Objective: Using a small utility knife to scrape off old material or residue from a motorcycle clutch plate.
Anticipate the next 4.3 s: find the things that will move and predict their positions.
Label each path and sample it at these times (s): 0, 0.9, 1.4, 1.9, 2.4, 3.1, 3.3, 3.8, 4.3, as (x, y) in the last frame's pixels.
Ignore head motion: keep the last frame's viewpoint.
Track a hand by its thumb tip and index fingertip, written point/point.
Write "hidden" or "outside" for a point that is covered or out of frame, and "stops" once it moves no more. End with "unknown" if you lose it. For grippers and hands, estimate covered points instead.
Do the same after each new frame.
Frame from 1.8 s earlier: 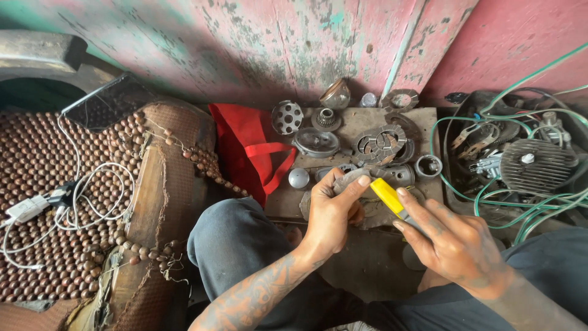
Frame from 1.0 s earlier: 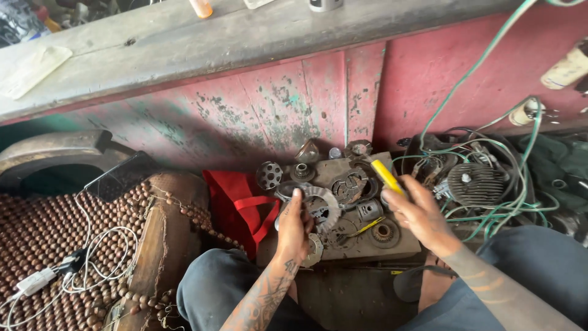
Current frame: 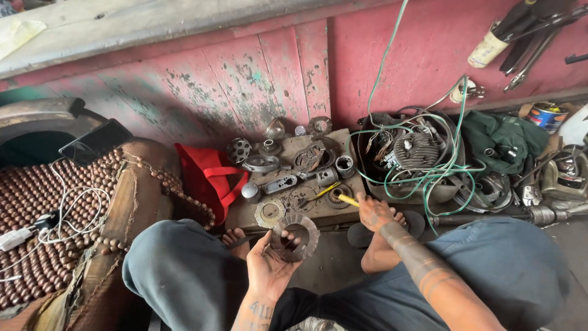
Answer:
grey ring-shaped clutch plate: (294, 238) (284, 233) (287, 247) (283, 238) (268, 199) (277, 121) (273, 116) (290, 120) (289, 121)
yellow utility knife: (352, 201) (347, 210) (336, 210) (335, 203) (332, 188) (339, 108) (326, 115) (304, 123) (310, 115)
left hand: (271, 232)/(283, 236) (256, 230)/(269, 242) (269, 237)/(276, 250) (254, 225)/(281, 216) (238, 193)/(256, 202) (255, 119)/(270, 118) (255, 113)/(273, 111) (273, 117)/(287, 108) (282, 115)/(284, 110)
right hand: (361, 204)/(363, 204) (361, 215)/(353, 205) (347, 212)/(347, 209) (341, 211)/(345, 201) (335, 197)/(343, 187) (329, 120)/(337, 116) (321, 124)/(323, 119) (301, 132)/(305, 118) (307, 126)/(309, 104)

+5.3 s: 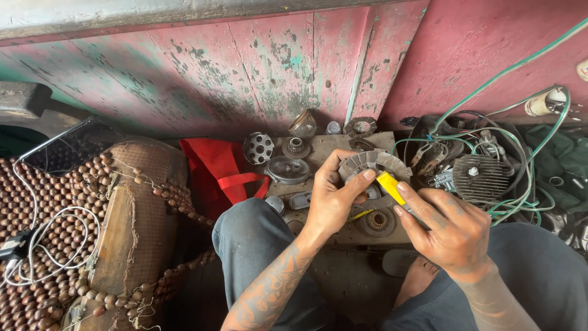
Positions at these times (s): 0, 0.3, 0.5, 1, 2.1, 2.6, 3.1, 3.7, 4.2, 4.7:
left hand: (372, 172)/(362, 169) (372, 172)/(362, 170) (372, 172)/(360, 177) (375, 174)/(365, 172) (372, 173)/(355, 186) (372, 170)/(359, 180) (374, 175)/(360, 186) (373, 174)/(362, 181) (375, 172)/(358, 186) (373, 171)/(350, 190)

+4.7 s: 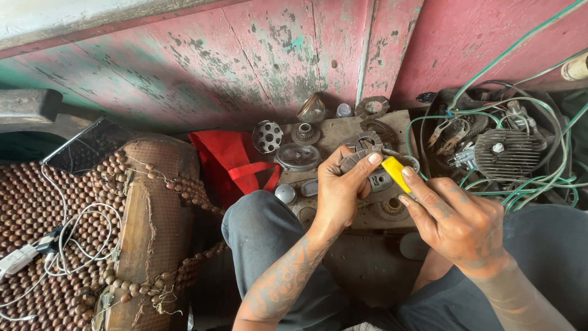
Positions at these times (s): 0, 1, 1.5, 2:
left hand: (375, 155)/(352, 176) (376, 157)/(356, 175) (364, 154)/(369, 156) (372, 163)/(355, 168)

